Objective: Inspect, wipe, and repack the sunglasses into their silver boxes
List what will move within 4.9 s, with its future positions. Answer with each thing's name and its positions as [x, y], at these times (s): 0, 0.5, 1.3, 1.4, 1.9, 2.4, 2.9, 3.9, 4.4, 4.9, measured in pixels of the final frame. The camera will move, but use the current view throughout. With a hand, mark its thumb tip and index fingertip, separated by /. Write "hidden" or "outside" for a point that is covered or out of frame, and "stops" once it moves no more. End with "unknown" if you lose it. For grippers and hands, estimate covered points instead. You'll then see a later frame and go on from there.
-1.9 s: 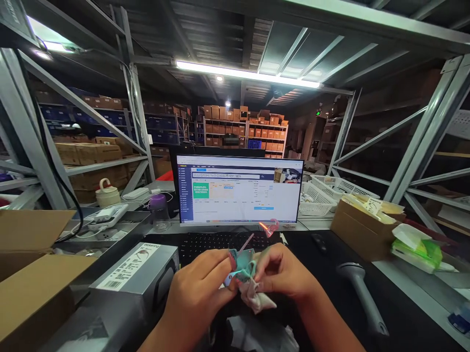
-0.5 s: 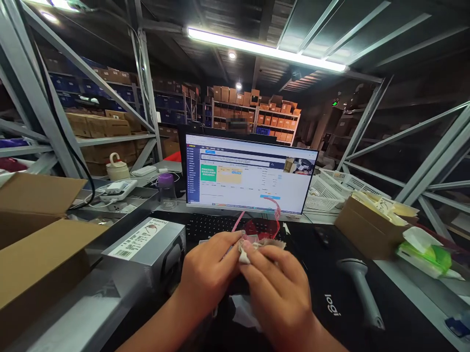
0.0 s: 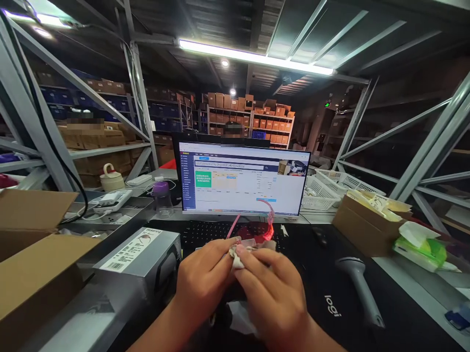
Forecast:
pink mirrored sunglasses: [253, 242] [255, 240] [246, 233] [242, 234] [230, 232] [239, 234] [240, 232] [241, 226] [240, 228] [249, 231]
white cleaning cloth: [237, 260] [292, 228] [285, 253] [283, 248] [255, 240] [254, 261] [263, 243] [229, 266] [232, 275] [270, 247]
left hand: [237, 259]/[241, 252] [238, 257]/[244, 256] [234, 250]/[237, 248] [232, 249]/[233, 244] [225, 248]/[225, 235] [234, 257]/[234, 236] [235, 257]/[235, 238] [239, 255]/[235, 240] [240, 258]/[238, 240] [223, 258]/[233, 225]
right hand: [249, 271]/[235, 266] [305, 217]/[309, 202] [291, 231]/[294, 238] [292, 225]/[294, 234] [261, 231]/[260, 244] [260, 239]/[248, 235] [266, 238]/[266, 224] [243, 260]/[249, 260] [245, 263]/[254, 262] [274, 238]/[278, 237]

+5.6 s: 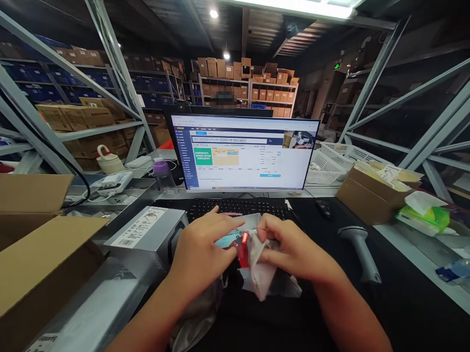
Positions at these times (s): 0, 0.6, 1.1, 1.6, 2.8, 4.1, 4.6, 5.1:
pink mirrored sunglasses: [241, 246] [261, 249] [234, 216] [251, 227] [251, 224] [244, 212] [237, 214] [242, 215]
white cleaning cloth: [261, 266] [281, 209] [242, 259] [271, 226] [282, 213] [231, 220] [254, 246] [259, 237]
left hand: [232, 237]/[245, 226] [234, 239]/[249, 224] [212, 224]/[217, 207] [236, 232]/[241, 219] [230, 227]/[242, 213] [223, 221]/[233, 207] [220, 222]/[228, 202] [222, 225]/[234, 204]
right hand: [260, 253]/[265, 246] [276, 212]/[288, 213] [239, 238]/[251, 235] [269, 219]/[285, 226] [279, 204]/[289, 205] [244, 246]/[216, 232] [252, 224]/[242, 211] [264, 211]/[254, 208]

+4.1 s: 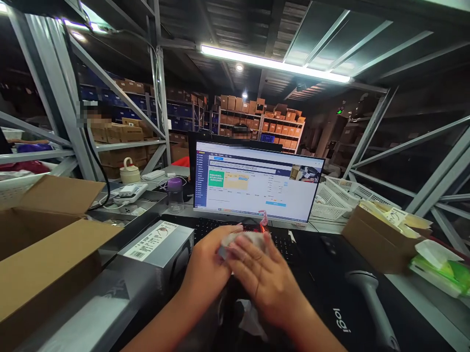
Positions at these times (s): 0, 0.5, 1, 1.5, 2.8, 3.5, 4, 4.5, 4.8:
pink mirrored sunglasses: [253, 238] [247, 240] [251, 241] [248, 246] [256, 236] [258, 259] [284, 228] [305, 258] [330, 290]
white cleaning cloth: [242, 244] [267, 272] [269, 265] [258, 275] hidden hidden [322, 268] stops
left hand: [232, 245]/[242, 231] [229, 245]/[239, 226] [231, 249]/[244, 229] [226, 250]/[242, 230] [230, 248]/[241, 230] [250, 274]/[243, 220] [257, 253]/[258, 264] [254, 293]/[267, 270] [249, 293]/[256, 296]
right hand: [251, 273]/[227, 254] [261, 251]/[252, 237] [274, 240]/[264, 235] [268, 248]/[258, 245] [295, 237]/[292, 211] [276, 241]/[272, 244] [298, 244]/[298, 245] [321, 276]/[324, 268] [350, 310]/[351, 303]

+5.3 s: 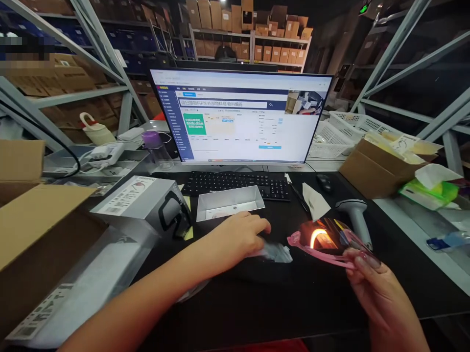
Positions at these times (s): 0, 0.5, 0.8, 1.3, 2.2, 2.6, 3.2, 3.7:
pink mirrored sunglasses: [334, 243] [337, 242] [305, 282] [287, 269] [278, 285] [280, 244] [265, 263] [237, 285]
translucent white sleeve: [273, 252] [244, 218] [248, 229] [243, 226] [249, 198] [255, 216] [231, 244] [200, 268]
left hand: [255, 245]/[258, 251] [216, 227]/[223, 216] [232, 241]/[232, 244] [244, 260]/[245, 274] [269, 252]/[273, 261] [235, 248]/[233, 249] [249, 288]/[258, 297] [231, 315]/[233, 328]
right hand: [352, 256]/[351, 252] [361, 266]/[360, 258] [343, 305]/[339, 305] [320, 295]/[312, 288] [311, 292]/[298, 283] [298, 271]/[297, 270] [292, 284]/[282, 276] [275, 286]/[261, 283]

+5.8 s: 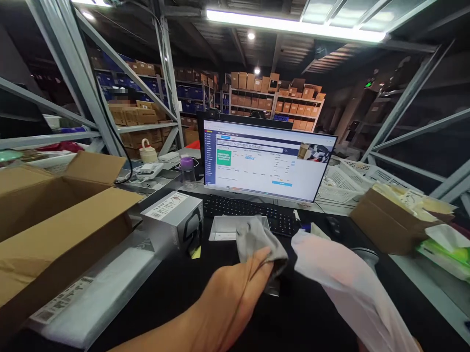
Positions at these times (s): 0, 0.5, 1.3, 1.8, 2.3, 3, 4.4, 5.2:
pink mirrored sunglasses: hidden hidden [291, 291] [278, 290] [267, 288] hidden hidden hidden
translucent white sleeve: hidden hidden [296, 295] [284, 306] [272, 303] hidden hidden hidden
gray drawstring pouch: [258, 244] [260, 251] [248, 250] [251, 249] [244, 250] [234, 276] [249, 269] [257, 255]
left hand: [245, 280]/[271, 264] [250, 293]/[279, 262] [251, 285]/[275, 254] [248, 282]/[275, 254] [243, 285]/[272, 255] outside/[283, 334] [200, 299]/[198, 311] [239, 297]/[240, 272]

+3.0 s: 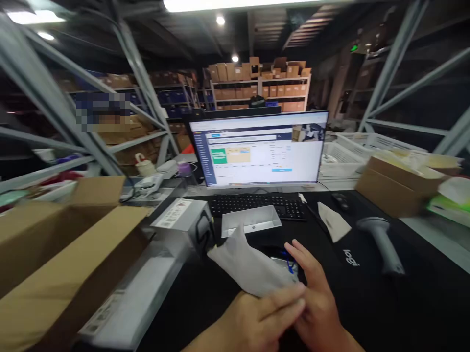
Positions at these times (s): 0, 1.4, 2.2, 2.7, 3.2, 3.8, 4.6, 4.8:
gray drawstring pouch: [250, 266] [264, 257] [269, 243] [281, 261] [260, 279] [277, 283] hidden hidden
black zippered glasses case: [281, 262] [281, 262] [281, 262] [261, 288] [263, 288] [268, 287] [281, 271] [278, 271]
left hand: [279, 331]/[304, 308] [223, 292]/[224, 303] [258, 283]/[255, 261] [257, 302]/[268, 301] [265, 309]/[262, 295] [263, 315]/[258, 301] [260, 287]/[269, 256] [254, 288]/[265, 257]
right hand: [292, 286]/[280, 287] [341, 249]/[335, 244] [285, 255]/[264, 219] [278, 270]/[278, 227] [273, 290]/[257, 280] [305, 266]/[295, 262] [313, 283]/[312, 285] [308, 286]/[317, 297]

